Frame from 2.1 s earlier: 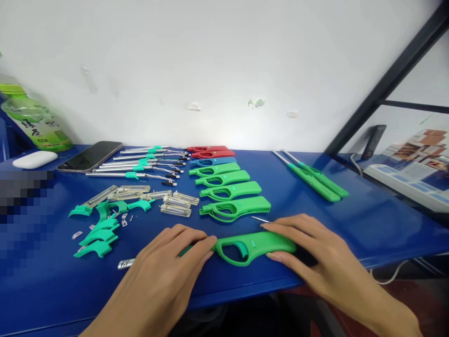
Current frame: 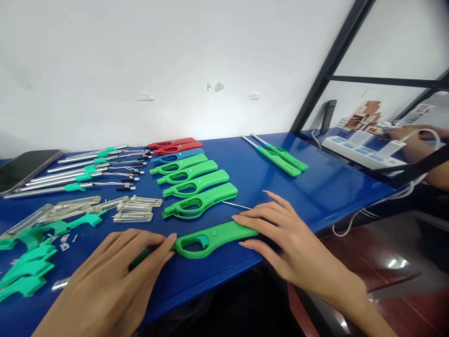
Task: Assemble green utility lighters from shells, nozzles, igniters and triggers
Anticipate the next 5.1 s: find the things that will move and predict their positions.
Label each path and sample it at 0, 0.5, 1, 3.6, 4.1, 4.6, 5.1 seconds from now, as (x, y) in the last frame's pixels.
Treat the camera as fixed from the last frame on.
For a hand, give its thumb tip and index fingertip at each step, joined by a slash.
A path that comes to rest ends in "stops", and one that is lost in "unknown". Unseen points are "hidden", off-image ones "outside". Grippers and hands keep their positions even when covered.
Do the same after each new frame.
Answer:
green utility lighter: (186, 245) (192, 249) (196, 251) (180, 265) (180, 251) (177, 255) (177, 255)
screwdriver with red and clear handle: (242, 207) (242, 207) (242, 207) (242, 207) (242, 207) (242, 207) (269, 197)
right hand: (246, 239)/(233, 221) (231, 252)/(216, 233) (234, 251)/(213, 234) (237, 268)/(219, 245) (241, 246)/(214, 238) (267, 212)/(264, 194) (275, 204)/(272, 198)

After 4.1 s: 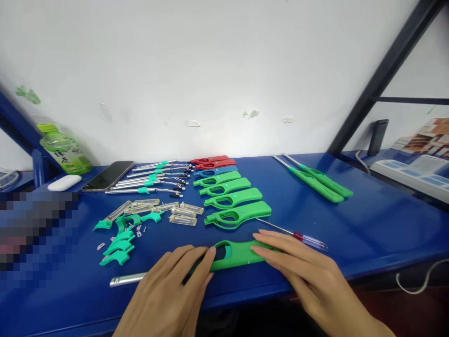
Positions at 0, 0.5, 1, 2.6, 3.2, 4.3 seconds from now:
green utility lighter: (216, 256) (214, 260) (214, 260) (214, 260) (243, 251) (195, 267)
screwdriver with red and clear handle: (295, 234) (295, 234) (307, 220) outside hidden (357, 201)
left hand: (202, 276)/(217, 252) (145, 225)/(141, 224) (143, 225)/(143, 229) (258, 212)/(256, 235) (270, 232)/(275, 244) (269, 238)/(272, 248)
right hand: (277, 263)/(252, 249) (305, 234)/(300, 216) (314, 227)/(309, 221) outside (329, 167)/(319, 145) (323, 198)/(307, 188)

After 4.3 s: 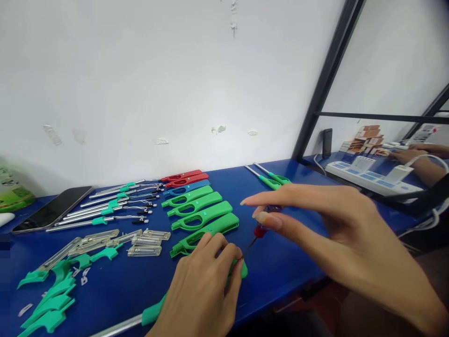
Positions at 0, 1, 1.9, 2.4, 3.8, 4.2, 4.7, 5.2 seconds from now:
green utility lighter: (163, 307) (164, 305) (167, 302) (168, 301) (171, 299) stops
screwdriver with red and clear handle: (257, 234) (250, 233) (244, 241) (242, 239) (242, 241) (241, 240) (239, 241) (234, 242)
right hand: (257, 221)/(246, 211) (243, 219)/(238, 217) (246, 227)/(220, 226) (250, 227)/(224, 223) (250, 229)/(240, 238) (246, 232)/(232, 221) (247, 231)/(239, 230) (240, 234)/(238, 234)

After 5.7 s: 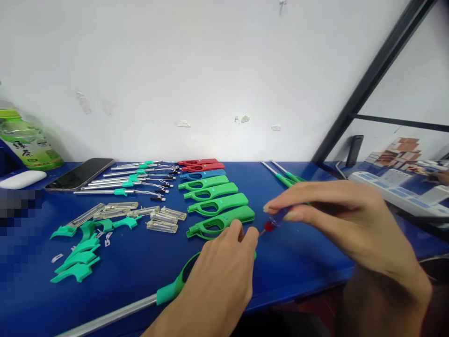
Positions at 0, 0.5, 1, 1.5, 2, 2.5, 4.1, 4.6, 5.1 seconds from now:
green utility lighter: (182, 276) (181, 276) (181, 276) (181, 276) (181, 276) (178, 264) hidden (280, 190) (283, 187)
screwdriver with red and clear handle: (268, 227) (265, 227) (265, 227) (263, 221) (263, 226) (268, 221) hidden hidden (357, 201)
green shell half, ribbed inside: (225, 226) (225, 226) (225, 226) (225, 226) (225, 226) (225, 226) (225, 226) (225, 226) (238, 224)
left hand: (242, 248)/(253, 249) (245, 245)/(253, 246) (242, 247)/(252, 249) (241, 246)/(251, 248) (241, 247)/(252, 246) (236, 255)/(238, 259) unknown
right hand: (275, 211)/(270, 217) (265, 220)/(271, 217) (263, 218)/(268, 219) (258, 209)/(256, 201) (259, 220)/(267, 216) (265, 210)/(248, 204) unknown

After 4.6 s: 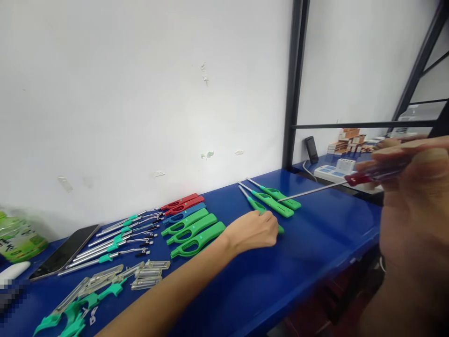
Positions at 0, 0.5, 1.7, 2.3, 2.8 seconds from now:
screwdriver with red and clear handle: hidden (264, 222) (245, 250) stops
green shell half, smooth cover: (203, 238) (208, 253) (191, 299) (222, 253) (225, 248)
green shell half, ribbed inside: (203, 244) (208, 260) (164, 326) (162, 306) (162, 306)
left hand: (280, 240)/(272, 229) (188, 255)/(198, 247) (158, 336)/(163, 301) (154, 332)/(160, 298) (98, 300)/(117, 283)

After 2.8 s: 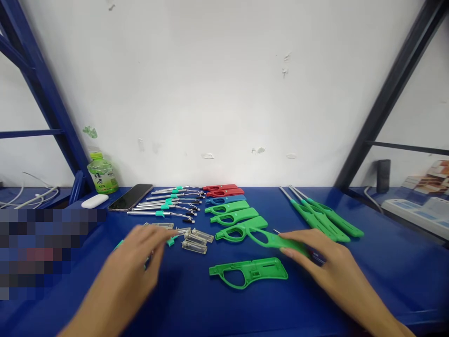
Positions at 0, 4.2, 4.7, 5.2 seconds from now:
green shell half, ribbed inside: (250, 271) (245, 283) (249, 280) (256, 278)
right hand: (282, 251)/(279, 239) (259, 296)/(259, 298) (260, 296)/(259, 298) (263, 290)/(260, 294)

